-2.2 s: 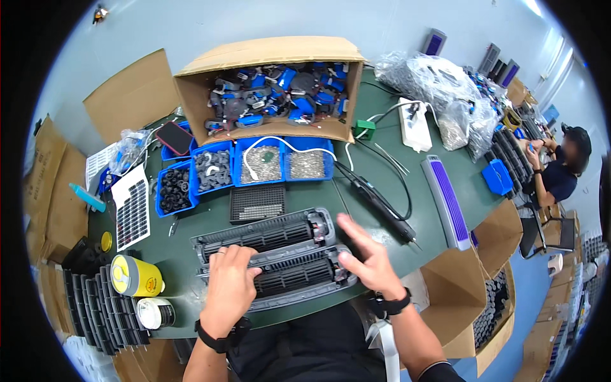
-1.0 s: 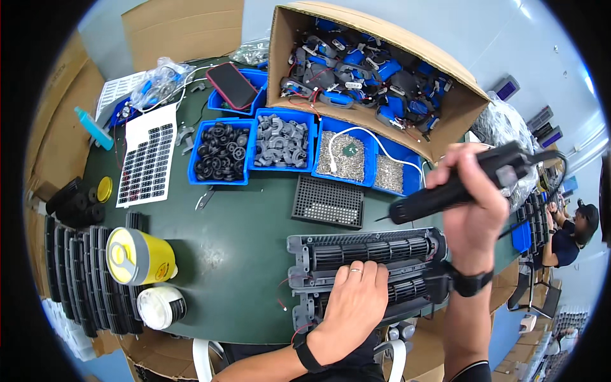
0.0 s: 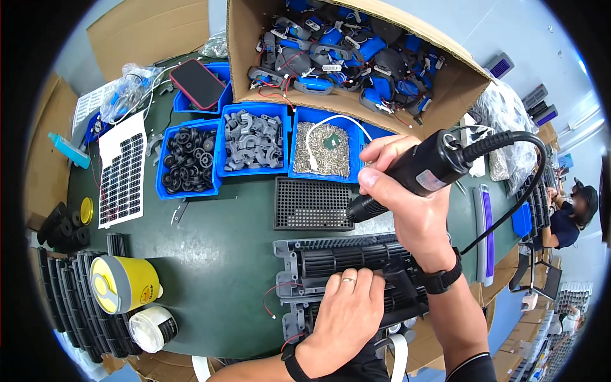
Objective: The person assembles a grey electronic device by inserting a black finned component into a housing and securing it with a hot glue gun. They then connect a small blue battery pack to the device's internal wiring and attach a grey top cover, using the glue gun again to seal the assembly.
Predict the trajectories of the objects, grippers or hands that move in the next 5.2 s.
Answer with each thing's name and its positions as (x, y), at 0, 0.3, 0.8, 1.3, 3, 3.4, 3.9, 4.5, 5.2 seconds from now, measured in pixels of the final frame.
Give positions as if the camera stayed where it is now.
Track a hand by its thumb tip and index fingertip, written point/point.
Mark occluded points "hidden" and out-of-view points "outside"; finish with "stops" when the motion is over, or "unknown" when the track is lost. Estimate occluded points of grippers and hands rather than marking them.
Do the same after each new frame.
grey fan housing with black finned rotor: (387, 304) (389, 303) (309, 316) (304, 315) (390, 305) (389, 306) (389, 304) (389, 304) (309, 313)
black corded electric screwdriver: (412, 176) (418, 180) (403, 215) (371, 223) (412, 185) (410, 184) (411, 179) (411, 183) (394, 280)
left hand: (371, 298)/(373, 279) (372, 296)/(376, 277) (378, 299)/(380, 284) (383, 302)/(389, 257) (372, 298)/(375, 277) (372, 297)/(376, 277) (372, 295)/(376, 275) (370, 293)/(376, 273) (385, 289)/(387, 268)
right hand: (360, 177)/(377, 166) (365, 180)/(388, 163) (322, 233)/(343, 194) (278, 255)/(289, 228) (360, 194)/(379, 175) (360, 190)/(379, 173) (362, 182)/(381, 168) (363, 187)/(378, 159) (331, 311)/(361, 255)

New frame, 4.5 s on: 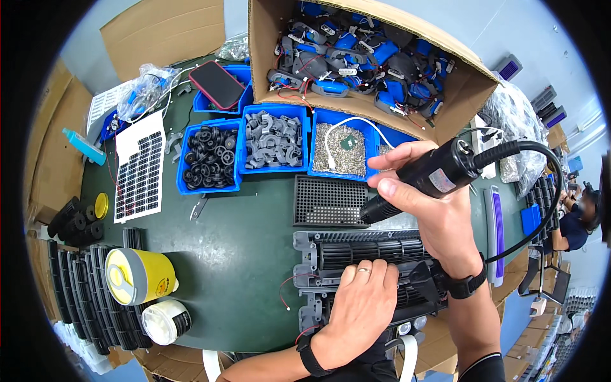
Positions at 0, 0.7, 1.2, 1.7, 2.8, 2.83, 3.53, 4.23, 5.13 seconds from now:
grey fan housing with black finned rotor: (401, 300) (323, 308) (321, 307) (321, 308) (371, 312) (371, 312) (378, 297) (369, 304) (347, 303)
black corded electric screwdriver: (423, 180) (410, 261) (375, 260) (373, 287) (423, 174) (424, 173) (441, 177) (447, 299) (419, 329)
left hand: (383, 289)/(389, 270) (398, 285)/(399, 265) (403, 286)/(406, 265) (402, 291)/(405, 269) (323, 330)/(301, 295) (324, 331)/(303, 295) (339, 310)/(324, 276) (344, 298)/(322, 270) (344, 298)/(323, 270)
right hand: (378, 183)/(392, 157) (350, 294)/(379, 239) (319, 287)/(326, 258) (311, 311)/(313, 284) (385, 180)/(400, 158) (385, 180)/(400, 158) (401, 183)/(420, 160) (390, 319)/(423, 281) (349, 350)/(370, 333)

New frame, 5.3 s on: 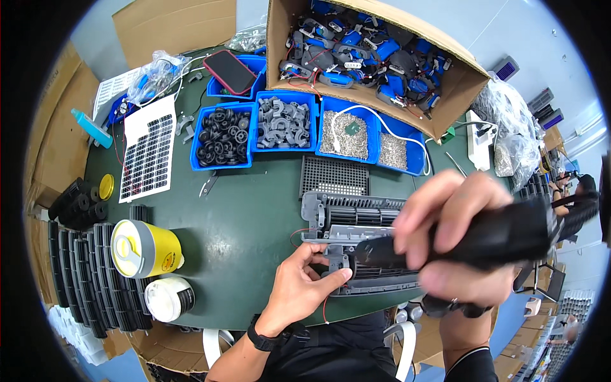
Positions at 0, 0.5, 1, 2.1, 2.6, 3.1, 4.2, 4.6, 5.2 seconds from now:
grey fan housing with black finned rotor: (368, 216) (368, 216) (368, 216) (368, 216) (368, 216) (368, 216) (368, 216) (363, 247) (442, 191)
grey fan housing with black finned rotor: (374, 275) (380, 271) (380, 270) (372, 256) (370, 255) (347, 258) (335, 285) (338, 280) (363, 280)
black corded electric screwdriver: (468, 239) (423, 140) (421, 138) (457, 270) (439, 275) (420, 295) (484, 215) (559, 330) (559, 330)
left hand: (347, 274)/(326, 250) (345, 277)/(326, 251) (345, 278)/(327, 250) (345, 260)/(327, 245) (347, 262)/(330, 245) (345, 262)/(329, 244) (251, 282)/(253, 280) (253, 273)/(250, 259) (403, 246)/(416, 108)
right hand: (415, 282)/(448, 240) (391, 152)/(404, 132) (390, 149)/(402, 131) (411, 307)/(446, 265) (389, 300)/(415, 273) (361, 319)/(377, 300) (442, 196)/(442, 177) (358, 238)/(357, 214) (471, 199)/(477, 191)

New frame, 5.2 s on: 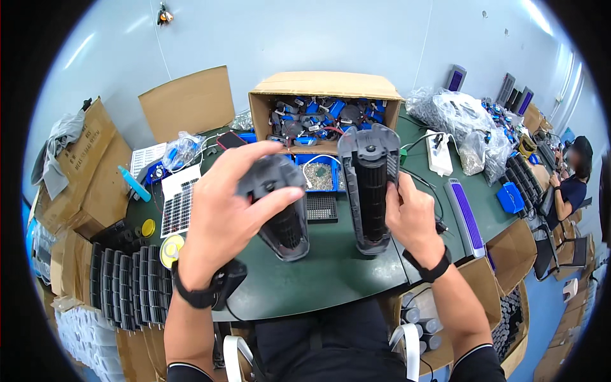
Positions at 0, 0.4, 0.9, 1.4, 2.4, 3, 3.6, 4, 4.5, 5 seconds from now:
grey fan housing with black finned rotor: (369, 189) (381, 199) (376, 195) stops
grey fan housing with black finned rotor: (282, 210) (302, 200) (308, 197) stops
grey cover with blue battery pack: hidden hidden hidden hidden hidden hidden hidden hidden (263, 169) (272, 248)
grey cover with blue battery pack: hidden hidden hidden hidden hidden hidden hidden (347, 144) (366, 144) (427, 200)
left hand: (292, 192)/(273, 146) (316, 182)/(290, 134) (275, 216)/(267, 204) (297, 223)/(294, 220) (298, 272)/(266, 222) (255, 266)/(256, 223) (299, 134)/(297, 121) (310, 129)/(313, 119) (266, 173)/(260, 168) (307, 304)/(311, 292)
right hand: (390, 187)/(392, 179) (394, 205)/(398, 191) (366, 166)/(354, 133) (374, 222)/(377, 216) (384, 286)/(387, 265) (479, 356)/(467, 356) (365, 134)/(366, 128) (351, 154)/(358, 150) (372, 133)/(376, 142) (451, 200)/(444, 201)

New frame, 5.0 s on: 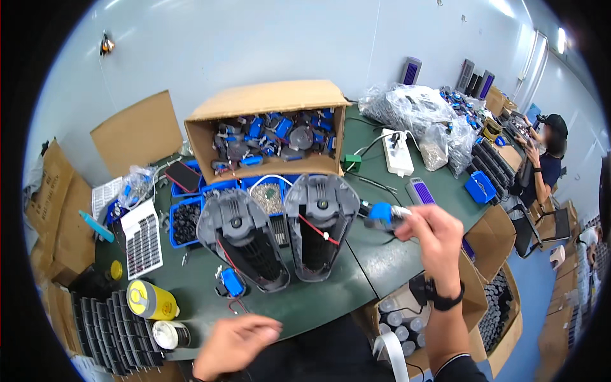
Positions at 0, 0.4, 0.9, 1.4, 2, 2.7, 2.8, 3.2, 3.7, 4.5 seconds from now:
grey cover with blue battery pack: (384, 216) (322, 337) (308, 334) (302, 336) (297, 330) (292, 325) (290, 324) (279, 323) (285, 328) (278, 328)
left hand: (272, 336)/(275, 323) (318, 334)/(324, 314) (309, 338)/(310, 314) (310, 345)/(306, 322) (285, 317)/(287, 309) (269, 302)/(313, 299) (264, 302)/(307, 301) (249, 302)/(291, 300) (261, 308)/(289, 310) (259, 310)/(289, 310)
right hand: (411, 214)/(404, 215) (346, 364)/(345, 346) (324, 340)/(318, 318) (317, 337)/(313, 324) (310, 335)/(309, 322) (309, 334)/(301, 314) (306, 330)/(297, 309) (300, 332)/(291, 323) (286, 342)/(288, 307) (298, 327)/(299, 317)

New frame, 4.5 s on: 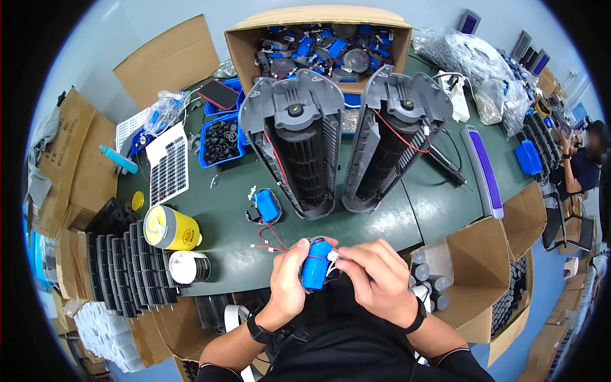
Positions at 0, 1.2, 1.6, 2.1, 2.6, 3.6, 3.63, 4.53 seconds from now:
left hand: (298, 239)/(330, 243) (302, 238)/(330, 233) (315, 264)/(325, 233) (310, 240)/(326, 220) (296, 228)/(327, 218) (291, 222)/(328, 222) (294, 224)/(329, 222) (294, 220)/(333, 225)
right hand: (340, 264)/(344, 252) (343, 262)/(339, 265) (338, 257)/(338, 254) (334, 249)/(335, 249) (336, 261)/(340, 260) (336, 267)/(344, 266) (335, 266)/(343, 265) (370, 238)/(376, 239)

